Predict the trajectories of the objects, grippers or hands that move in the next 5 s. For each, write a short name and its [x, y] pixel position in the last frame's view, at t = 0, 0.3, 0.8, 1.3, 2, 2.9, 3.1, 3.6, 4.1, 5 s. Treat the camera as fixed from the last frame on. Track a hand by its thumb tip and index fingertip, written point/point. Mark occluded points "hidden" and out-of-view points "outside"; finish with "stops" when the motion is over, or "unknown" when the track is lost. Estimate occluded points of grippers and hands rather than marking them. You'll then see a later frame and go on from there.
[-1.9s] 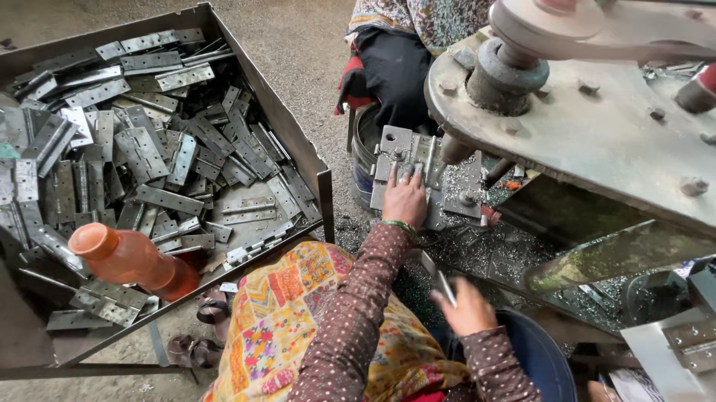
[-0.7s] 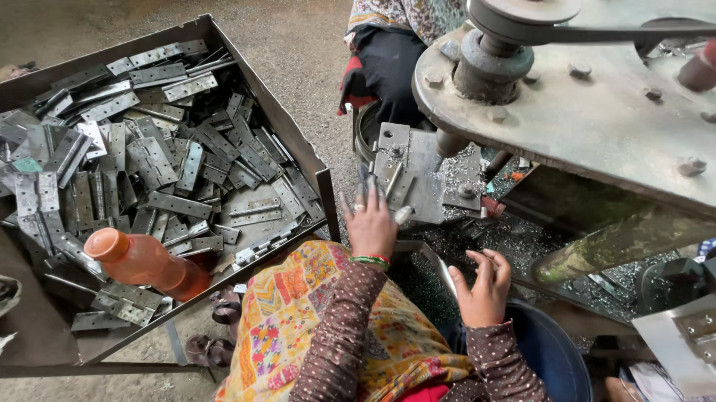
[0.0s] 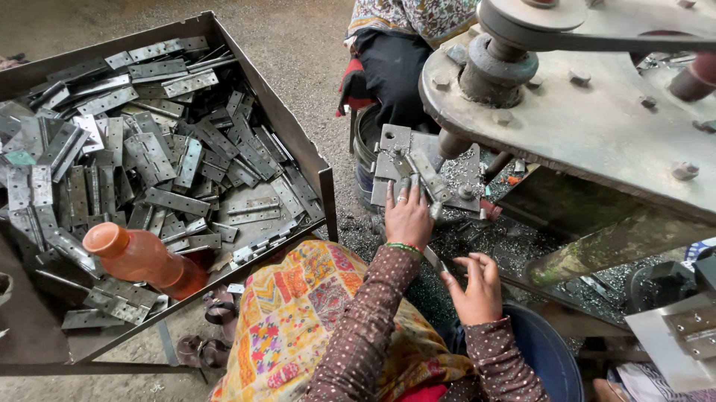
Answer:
steel butt hinge: [421, 175] [422, 195] [424, 191] [426, 187] [424, 175] [429, 152] [428, 148] [424, 153] stops
steel butt hinge: [254, 210] [254, 210] [254, 210] [254, 210] [254, 210] [254, 210] [254, 210] [254, 210] [254, 210] [257, 191]
bent metal drill press lever: [435, 262] [436, 264] [434, 265] [432, 288] [434, 282] [436, 285] [435, 283] [447, 269] [466, 275] [481, 278]
left hand: [427, 210]/[418, 187] [425, 225]/[416, 200] [421, 213]/[416, 191] [420, 214]/[418, 198] [420, 205]/[416, 188] [424, 183]/[423, 174] [424, 187]/[423, 182] [332, 216]/[323, 199] [245, 210]/[248, 203] [266, 195]/[265, 180]
right hand: [445, 275]/[458, 261] [444, 276]/[457, 261] [443, 278]/[454, 265] [427, 314]/[446, 297] [429, 304]/[450, 291] [431, 307]/[454, 291] [431, 314]/[453, 296] [460, 285]/[468, 270] [484, 287]/[491, 282] [489, 288]/[498, 284]

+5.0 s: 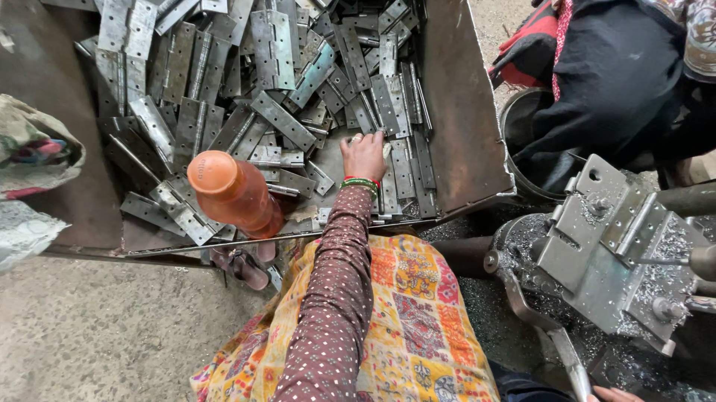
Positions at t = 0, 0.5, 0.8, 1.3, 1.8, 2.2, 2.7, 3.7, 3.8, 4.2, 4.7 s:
steel butt hinge: [375, 151] [387, 214] [378, 190] [381, 202] [364, 207] [530, 300] [641, 310] [637, 293] [640, 292] [635, 288] [623, 261]
bent metal drill press lever: [568, 357] [566, 349] [564, 348] [569, 355] [567, 360] [571, 360] [581, 374] [540, 346] [535, 340] [511, 342] [514, 345]
left hand: [374, 152]/[380, 133] [385, 166]/[387, 157] [394, 215]/[392, 190] [387, 220]/[390, 208] [350, 210]/[350, 190] [457, 285]/[484, 270] [578, 313]/[591, 283] [573, 301]/[581, 273] [572, 300]/[580, 273] [570, 299]/[576, 274] [569, 273]/[575, 245]
right hand: [575, 375]/[587, 374] [584, 383]/[593, 381] [582, 386]/[595, 375] [584, 390]/[592, 379] [577, 388]/[587, 382] [577, 383]/[589, 377] [579, 387]/[594, 377] [521, 369]/[551, 369] [516, 367]/[546, 368] [495, 366]/[521, 358] [499, 365]/[522, 364]

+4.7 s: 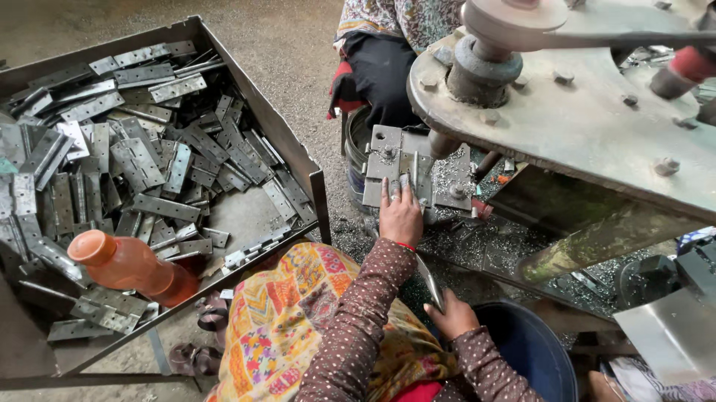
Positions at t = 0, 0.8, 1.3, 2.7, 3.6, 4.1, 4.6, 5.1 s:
steel butt hinge: [415, 175] [419, 171] [421, 159] [441, 202] [419, 186] [421, 189] [420, 168] [422, 167]
bent metal drill press lever: [430, 283] [428, 282] [430, 287] [438, 269] [430, 261] [428, 281] [428, 282] [427, 293]
left hand: [411, 203]/[407, 184] [412, 204]/[410, 187] [416, 196]/[412, 180] [433, 215]/[432, 211] [419, 216]/[412, 195] [413, 213]/[411, 197] [412, 204]/[411, 182] [418, 196]/[415, 179]
right hand: [425, 303]/[444, 294] [426, 307]/[446, 294] [425, 310]/[443, 294] [447, 263]/[463, 251] [439, 274]/[453, 262] [422, 311]/[445, 293] [423, 308]/[443, 291] [423, 311]/[440, 299]

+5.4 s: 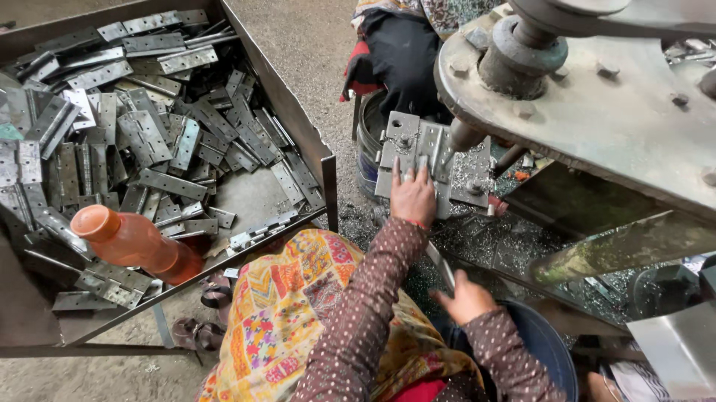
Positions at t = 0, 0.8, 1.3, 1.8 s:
bent metal drill press lever: [441, 266] [459, 268] [469, 270] [480, 269]
left hand: [425, 183]/[424, 173] [372, 209]/[367, 189] [216, 189]/[173, 184] [197, 185]/[159, 187]
right hand: [436, 293]/[460, 285] [460, 288]/[475, 266] [471, 293]/[484, 273] [483, 295]/[494, 278]

